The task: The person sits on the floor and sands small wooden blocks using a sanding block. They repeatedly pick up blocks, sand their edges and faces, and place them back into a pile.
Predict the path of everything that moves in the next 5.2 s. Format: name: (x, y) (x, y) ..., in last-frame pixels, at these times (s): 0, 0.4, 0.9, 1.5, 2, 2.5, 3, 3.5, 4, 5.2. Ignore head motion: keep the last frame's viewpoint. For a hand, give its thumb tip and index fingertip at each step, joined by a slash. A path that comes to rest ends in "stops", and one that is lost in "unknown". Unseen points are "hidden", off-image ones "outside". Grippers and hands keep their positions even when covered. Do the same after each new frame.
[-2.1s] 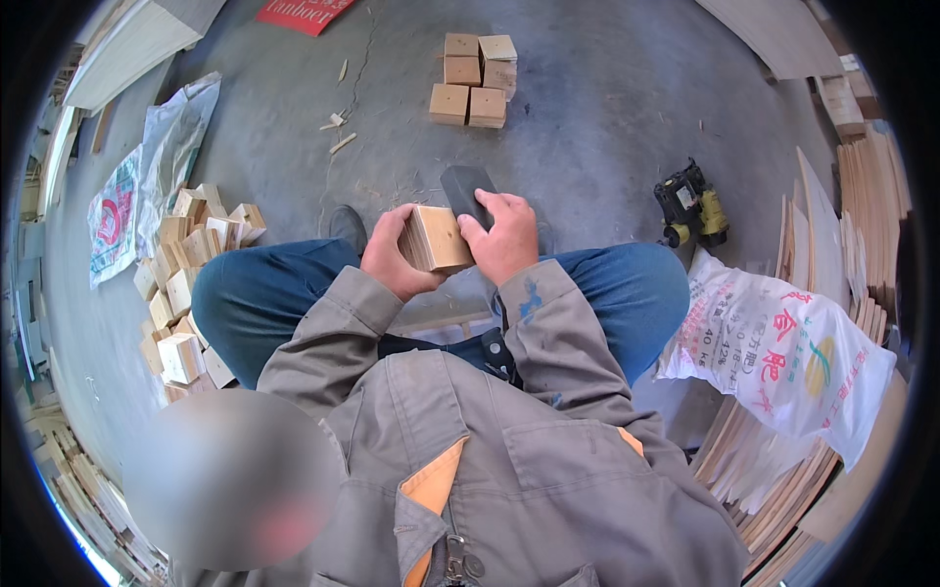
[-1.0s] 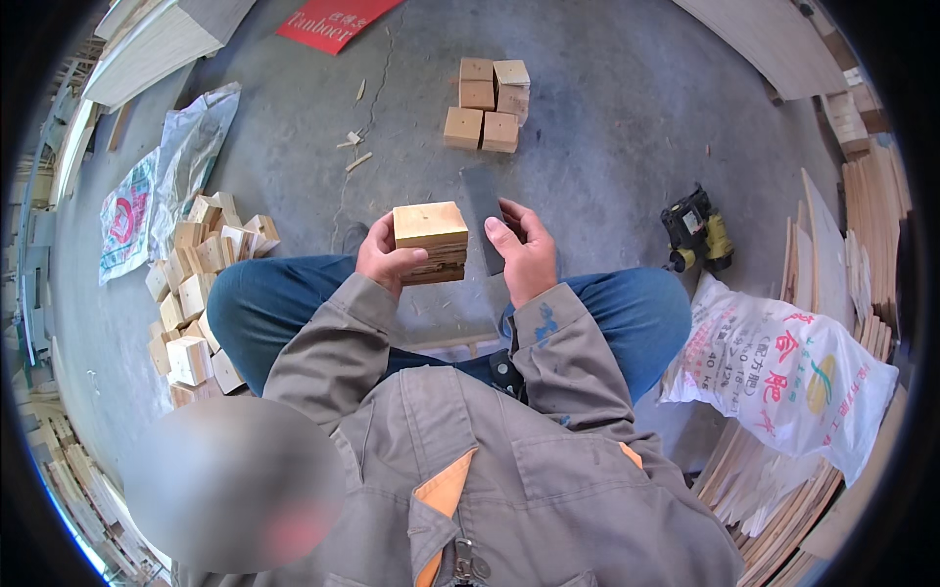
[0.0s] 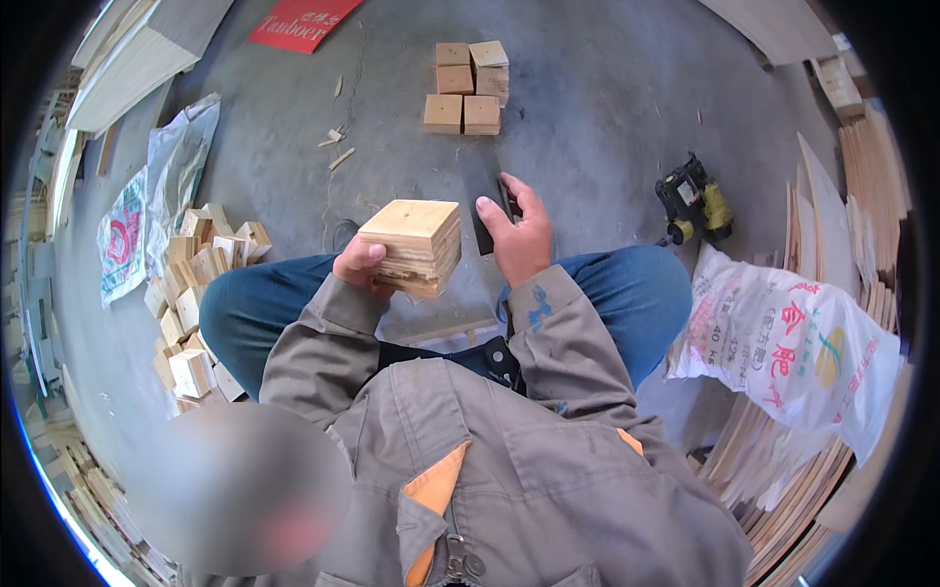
layered plywood block: (411, 247) (400, 242) (411, 234) (421, 239) (422, 241) (431, 244) (414, 241) (417, 243) (423, 242) (414, 247)
black sanding block: (486, 201) (454, 204) (491, 203) (472, 216) (472, 220) (496, 196) (461, 205) (485, 202) (473, 206) (479, 198)
left hand: (379, 248)/(415, 213) (368, 239)/(399, 210) (398, 258)/(394, 192) (419, 271)/(404, 200) (422, 274)/(403, 201) (423, 285)/(414, 199) (395, 261)/(399, 199) (395, 263)/(407, 199) (408, 275)/(404, 198) (388, 260)/(413, 205)
right hand: (484, 203)/(500, 181) (457, 226)/(468, 194) (498, 211)/(504, 191) (474, 230)/(484, 202) (475, 234)/(484, 206) (495, 202)/(507, 182) (466, 221)/(477, 193) (482, 211)/(502, 184) (462, 228)/(495, 191) (460, 227)/(503, 182)

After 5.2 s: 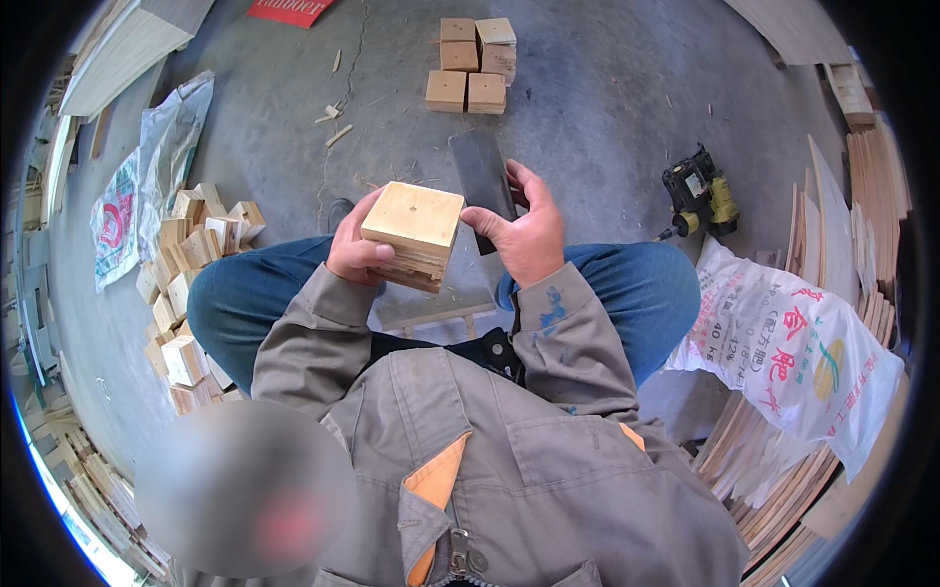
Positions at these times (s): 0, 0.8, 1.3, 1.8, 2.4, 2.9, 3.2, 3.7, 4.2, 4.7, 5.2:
layered plywood block: (413, 235) (416, 242) (413, 245) (419, 249) (422, 257) (427, 261) (418, 245) (413, 237) (399, 214) (431, 224) (412, 215)
black sanding block: (483, 183) (485, 173) (476, 176) (472, 185) (472, 196) (473, 205) (503, 192) (509, 183) (449, 201) (481, 179) (469, 179)
left hand: (385, 250)/(412, 189) (379, 229)/(414, 206) (377, 224)/(411, 210) (389, 229)/(417, 216) (398, 243)/(430, 224) (403, 244)/(433, 227) (386, 229)/(412, 213) (384, 220)/(404, 210) (373, 198)/(403, 191) (415, 218)/(432, 196) (386, 206)/(410, 187)
right hand: (462, 214)/(509, 167) (476, 218)/(480, 171) (481, 229)/(466, 204) (472, 242)/(474, 218) (482, 246)/(478, 234) (486, 248)/(485, 239) (512, 220)/(502, 205) (516, 213)/(516, 185) (457, 227)/(480, 176) (474, 190)/(490, 164) (465, 205)/(481, 171)

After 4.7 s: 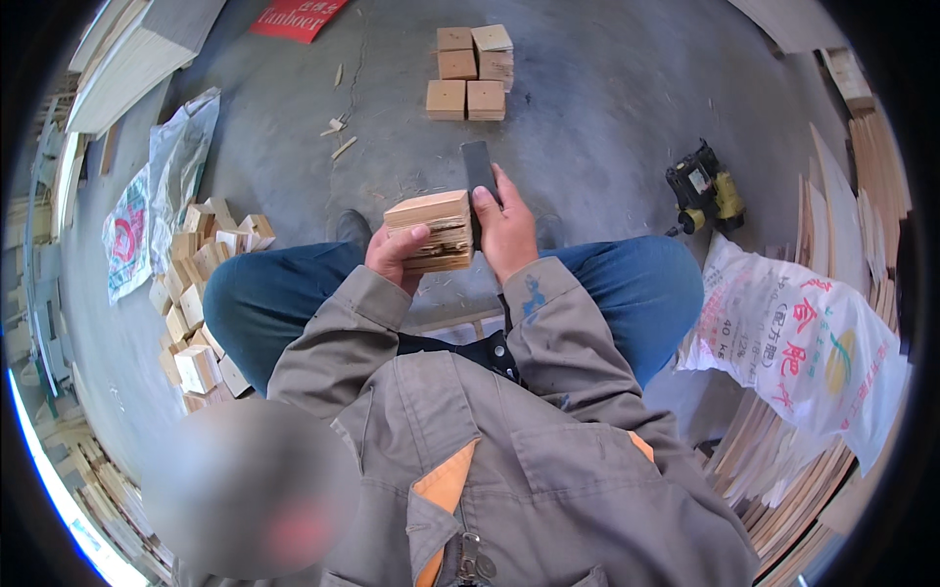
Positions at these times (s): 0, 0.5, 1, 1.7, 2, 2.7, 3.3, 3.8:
layered plywood block: (432, 230) (413, 222) (431, 223) (431, 208) (417, 225) (426, 225) (451, 230) (439, 236)
black sanding block: (480, 185) (467, 185) (497, 191) (482, 193) (455, 206) (471, 203) (478, 190) (486, 205)
left hand: (415, 225)/(432, 203) (388, 215)/(412, 195) (379, 217)/(426, 190) (380, 199)/(413, 192) (388, 195)/(412, 196) (407, 208)/(406, 182) (377, 188)/(427, 186) (402, 213)/(420, 188)
right hand: (474, 196)/(489, 170) (464, 211)/(479, 177) (497, 193)/(509, 176) (485, 198)/(485, 169) (462, 213)/(469, 182) (471, 214)/(483, 185) (483, 203)/(484, 193) (488, 198)/(490, 189)

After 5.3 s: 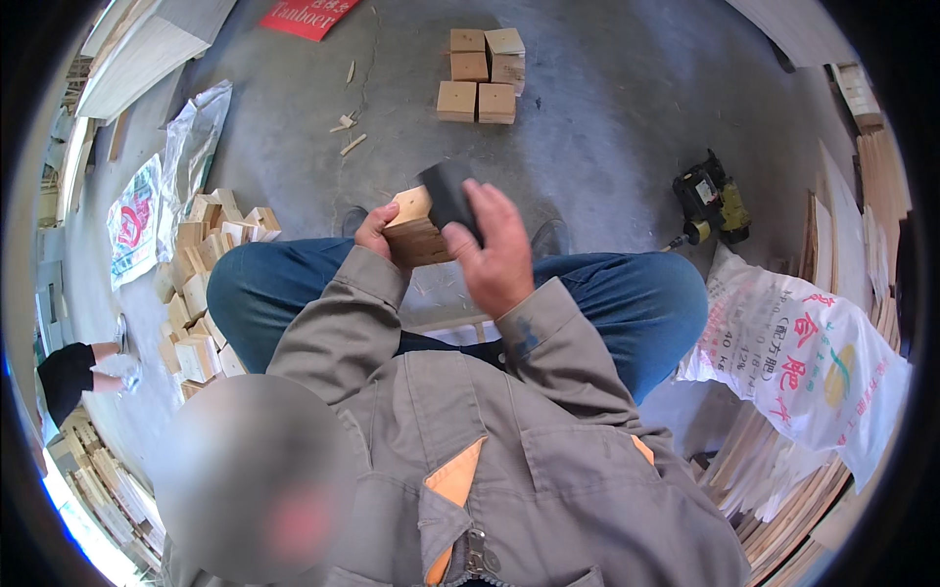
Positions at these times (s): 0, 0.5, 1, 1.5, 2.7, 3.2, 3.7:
layered plywood block: (416, 227) (423, 221) (422, 218) (431, 230) (403, 237) (400, 240) (392, 237)
black sanding block: (451, 201) (473, 184) (484, 189) (502, 191) (487, 222) (474, 227) (497, 217)
left hand: (391, 208)/(418, 195) (382, 204)/(416, 190) (379, 206)/(412, 188) (398, 215)/(421, 186) (358, 207)/(420, 177) (361, 203)/(428, 175) (356, 205)/(418, 170)
right hand: (455, 228)/(475, 184) (469, 219)/(492, 172) (480, 222)/(505, 179) (499, 222)/(522, 174) (499, 250)/(507, 203) (481, 251)/(488, 215) (498, 241)/(511, 208)

